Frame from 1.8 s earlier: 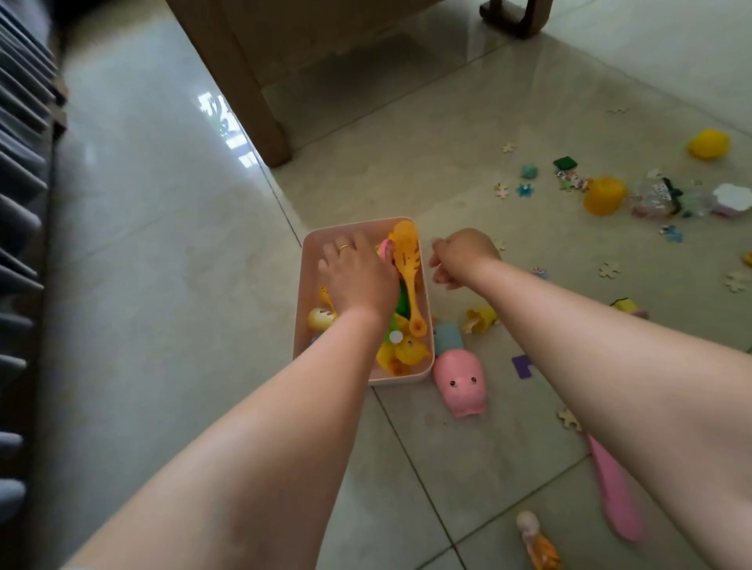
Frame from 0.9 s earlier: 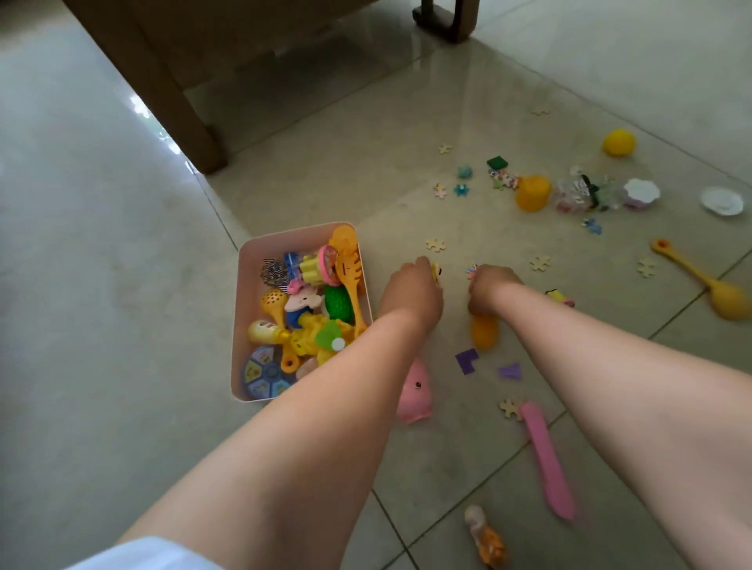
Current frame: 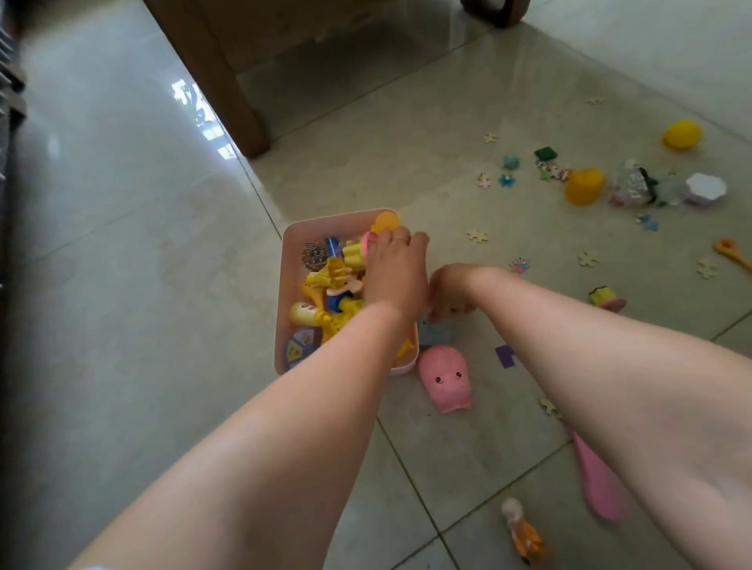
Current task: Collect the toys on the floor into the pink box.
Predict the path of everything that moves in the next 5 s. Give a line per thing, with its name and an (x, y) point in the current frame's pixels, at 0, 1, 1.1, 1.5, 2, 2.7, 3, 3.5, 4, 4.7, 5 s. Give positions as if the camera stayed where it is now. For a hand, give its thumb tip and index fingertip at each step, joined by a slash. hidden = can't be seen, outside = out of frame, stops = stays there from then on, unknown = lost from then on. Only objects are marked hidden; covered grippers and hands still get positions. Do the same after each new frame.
orange toy drumstick: (391, 275) (359, 294) stops
light blue square cup: (434, 333) (455, 294) (459, 295) (436, 256) (387, 282) (322, 316) stops
pink pig toy: (445, 377) (445, 377) (445, 377) (445, 377) (445, 377) (458, 385) (445, 329) (335, 342) (305, 349) stops
purple L-shaped block: (505, 355) (505, 355) (505, 355) (505, 355) (505, 355) (505, 355) (505, 355) (505, 355) (505, 355) (520, 349) (518, 353)
yellow and pink toy cake: (606, 299) (606, 299) (606, 299) (606, 299) (606, 299) (606, 299) hidden hidden hidden hidden (527, 284)
left hand: (410, 260)/(419, 236) (417, 290)/(416, 291) (418, 291)/(416, 289) (408, 270)/(415, 257) (338, 262)/(336, 238) (471, 354)/(431, 325) (456, 287)/(428, 280) (329, 282)/(308, 267) (490, 318)/(471, 296) (511, 353)/(507, 339) (507, 352)/(506, 339)
right hand: (426, 315)/(436, 303) (454, 304)/(465, 275) (456, 305)/(468, 277) (420, 259)/(439, 257) (404, 252)/(411, 246) (465, 293)/(458, 288) (450, 266)/(442, 262) (374, 262)/(376, 267) (522, 265)/(524, 263) (557, 303)/(564, 285) (511, 296)/(516, 278)

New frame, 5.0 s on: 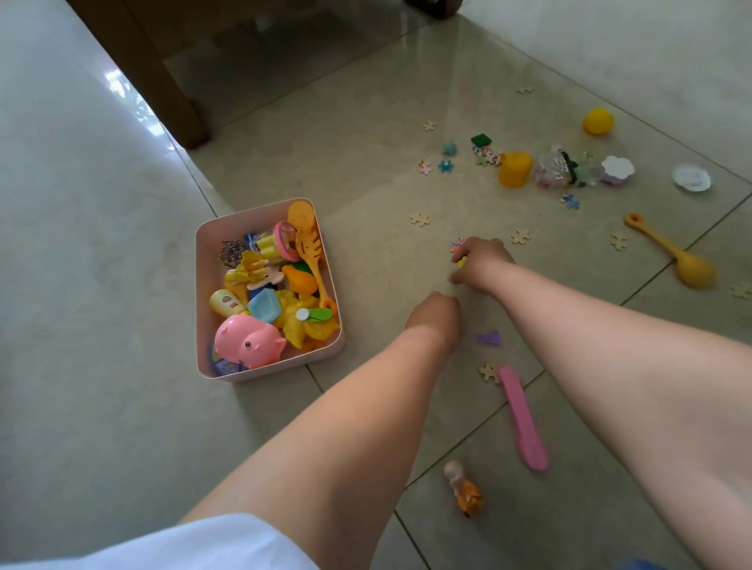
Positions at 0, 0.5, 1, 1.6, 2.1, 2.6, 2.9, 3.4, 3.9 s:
pink box: (267, 289) (267, 289) (267, 289) (267, 289) (267, 289) (283, 280) (338, 274) (335, 267) (333, 270)
purple L-shaped block: (458, 327) (456, 332) (410, 256) (360, 267) (321, 276) stops
yellow and pink toy cake: (462, 261) (458, 265) (440, 243) (311, 258) (371, 236) stops
pink and blue puzzle piece: (457, 244) (457, 244) (457, 244) (457, 244) (432, 227) (405, 208) (388, 196) (363, 226) hidden
beige puzzle piece: (421, 220) (421, 220) (421, 220) (421, 220) (421, 220) (421, 220) (420, 218) (418, 214) (414, 205)
left hand: (448, 326)/(447, 315) (447, 333)/(443, 318) (401, 268)/(409, 259) (266, 257)/(266, 236) (335, 259)/(329, 244) (352, 269)/(357, 254) (399, 262)/(403, 252) (399, 232)/(399, 221) (356, 211)/(362, 196)
right hand: (450, 274)/(455, 257) (445, 277)/(450, 262) (420, 247)/(426, 254) (311, 255)/(338, 275) (421, 242)/(427, 241) (434, 246)/(455, 237) (383, 198)/(387, 199) (409, 220)/(421, 202) (403, 206)/(408, 207)

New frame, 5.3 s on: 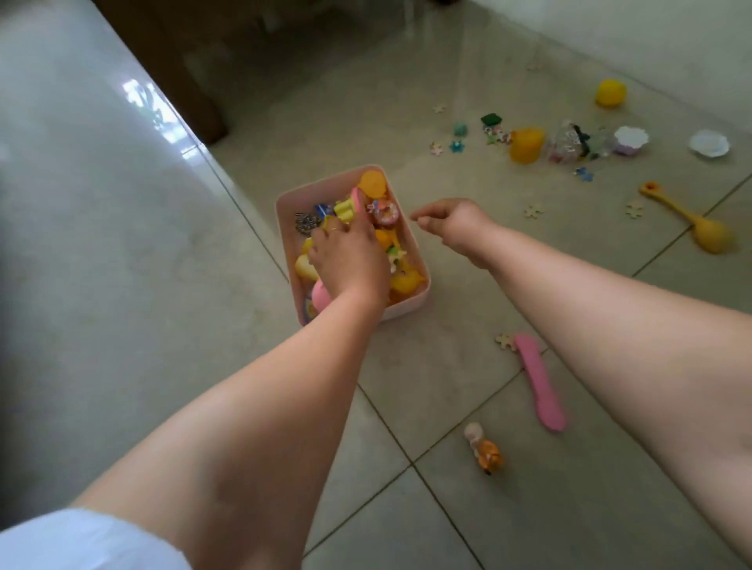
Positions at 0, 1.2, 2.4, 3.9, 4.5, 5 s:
pink box: (353, 247) (353, 247) (353, 247) (351, 251) (416, 199) (449, 193)
beige puzzle piece: (506, 342) (497, 312) (375, 267) hidden hidden hidden
pink toy spoon: (539, 381) (536, 387) (492, 198) stops
left hand: (362, 226)/(356, 216) (490, 313)/(486, 314) (486, 382)/(478, 349) (386, 226)/(362, 199) (452, 191)/(437, 160) (518, 142)/(488, 118)
right hand: (418, 218)/(411, 215) (520, 370)/(533, 338) (453, 274)/(447, 269) (403, 224)/(419, 237) (474, 182)/(485, 187) (546, 134)/(523, 111)

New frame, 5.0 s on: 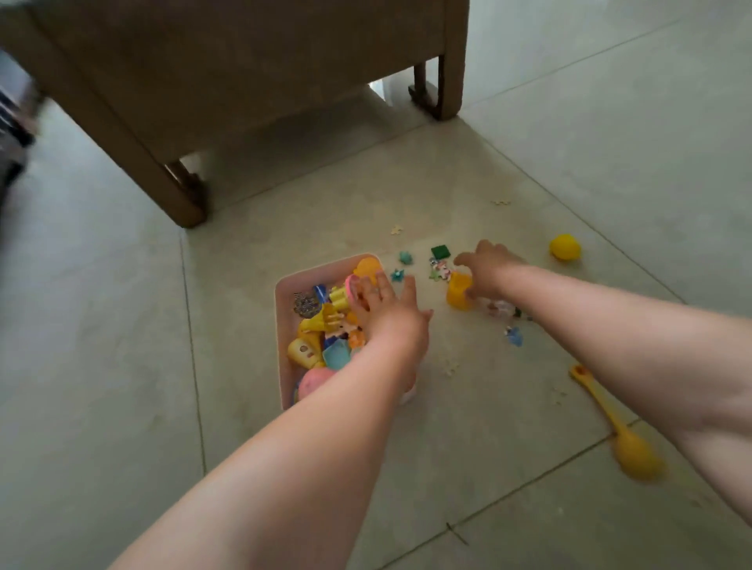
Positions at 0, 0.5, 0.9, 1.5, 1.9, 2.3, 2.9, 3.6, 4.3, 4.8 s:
orange toy cup: (459, 290) (450, 288) (444, 274) (358, 256) (332, 260) hidden hidden (288, 281) stops
green square tile: (441, 251) (441, 251) (441, 251) (441, 251) (441, 251) (441, 251) (447, 256) (468, 261) (373, 244) hidden
left hand: (426, 303)/(405, 270) (411, 262)/(398, 236) (407, 251)/(410, 251) (333, 255)/(327, 256) (300, 237)/(297, 241) (355, 241)/(359, 241) (394, 228)/(398, 219) (404, 237)/(397, 231) (356, 258)/(342, 266) (387, 254)/(383, 257)
right hand: (468, 291)/(456, 260) (460, 280)/(448, 269) (448, 277)/(443, 251) (351, 255)/(363, 241) (330, 263)/(337, 247) (383, 243)/(381, 243) (442, 258)/(445, 255) (456, 264)/(458, 257) (366, 253)/(360, 244) (412, 240)/(405, 241)

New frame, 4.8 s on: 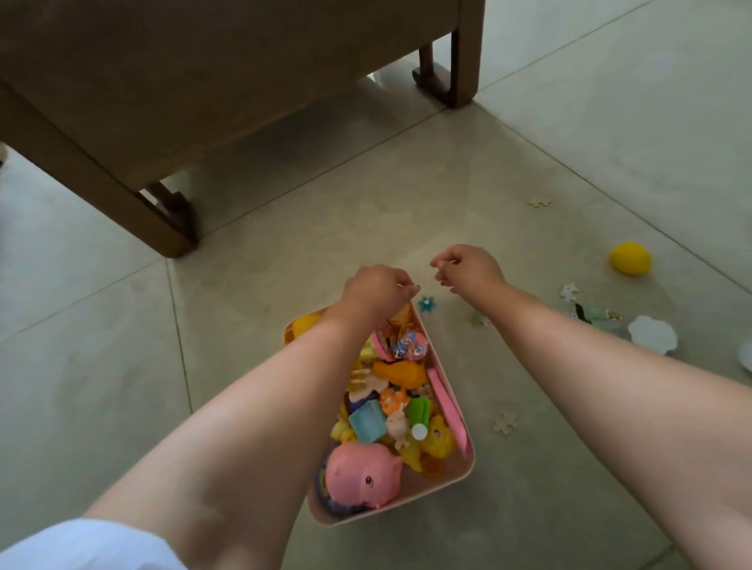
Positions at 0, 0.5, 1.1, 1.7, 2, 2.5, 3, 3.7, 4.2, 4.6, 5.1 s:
pink box: (381, 411) (381, 411) (381, 411) (381, 411) (381, 411) (381, 411) (381, 411) (369, 438) (436, 348) (447, 341) (447, 341)
small blue flower toy: (427, 303) (429, 303) (444, 290) hidden hidden hidden hidden hidden hidden hidden hidden
green and white puzzle piece: (483, 320) (483, 320) (483, 320) (483, 320) (483, 320) (484, 314) (461, 310) hidden hidden hidden hidden
clear plastic toy bottle: (593, 316) (593, 316) (593, 316) (593, 316) (593, 316) (593, 316) (593, 316) (593, 316) (593, 316) (593, 316) (622, 349)
white and pink flower-shaped toy: (652, 334) (652, 334) (652, 334) (652, 334) (652, 334) (652, 334) (652, 334) (652, 334) (652, 334) (652, 334) (644, 351)
left hand: (414, 285)/(408, 287) (392, 296)/(384, 289) (412, 289)/(414, 281) (339, 301)/(328, 324) (423, 291)/(414, 283) (486, 321)/(468, 302) (459, 309)/(446, 302) (331, 321)/(325, 332) (470, 270)/(471, 267) (601, 321)/(595, 289) (600, 347)/(607, 304)
right hand: (442, 265)/(433, 266) (426, 310)/(430, 295) (436, 300)/(443, 288) (368, 295)/(367, 290) (476, 285)/(466, 277) (491, 310)/(483, 297) (468, 299)/(473, 294) (376, 316)/(390, 316) (504, 280)/(505, 287) (614, 271)/(600, 272) (646, 349)/(642, 323)

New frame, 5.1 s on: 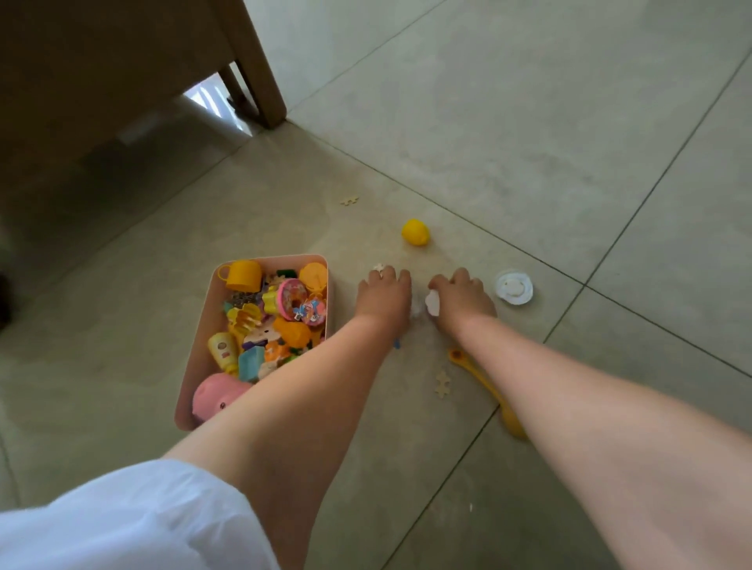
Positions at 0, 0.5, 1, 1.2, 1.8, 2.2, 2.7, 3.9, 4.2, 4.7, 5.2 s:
clear plastic toy bottle: (414, 307) (268, 250) (178, 324) (199, 324) (199, 324) (199, 324) (199, 324) (199, 324) (199, 324) (199, 324) hidden
white and pink flower-shaped toy: (434, 303) (307, 242) (282, 270) stops
yellow toy lemon: (416, 233) (416, 233) (416, 233) (416, 233) (405, 227) (405, 226) (390, 231) (257, 305) stops
beige puzzle piece: (349, 201) (349, 201) (349, 201) (349, 201) (349, 201) (338, 206) (321, 214) hidden hidden hidden hidden
white puzzle piece: (378, 269) (378, 269) (378, 269) (378, 269) (378, 269) (378, 269) (378, 269) (378, 269) (386, 275) (398, 284) (329, 256)
left hand: (401, 310)/(401, 273) (293, 246)/(239, 222) (252, 270)/(234, 264) (302, 245)/(286, 223) (344, 201)/(340, 187) (355, 202)/(344, 196) (317, 218)/(324, 212) (374, 300)/(366, 285) (393, 335)/(379, 302) (396, 329)/(392, 319) (281, 238)/(278, 244)
right hand: (435, 301)/(433, 281) (291, 252)/(317, 227) (296, 254)/(306, 237) (356, 245)/(350, 226) (394, 236)/(392, 221) (398, 234)/(393, 215) (384, 243)/(384, 224) (380, 275)/(372, 251) (386, 282)/(384, 274) (393, 294)/(398, 284) (329, 248)/(329, 248)

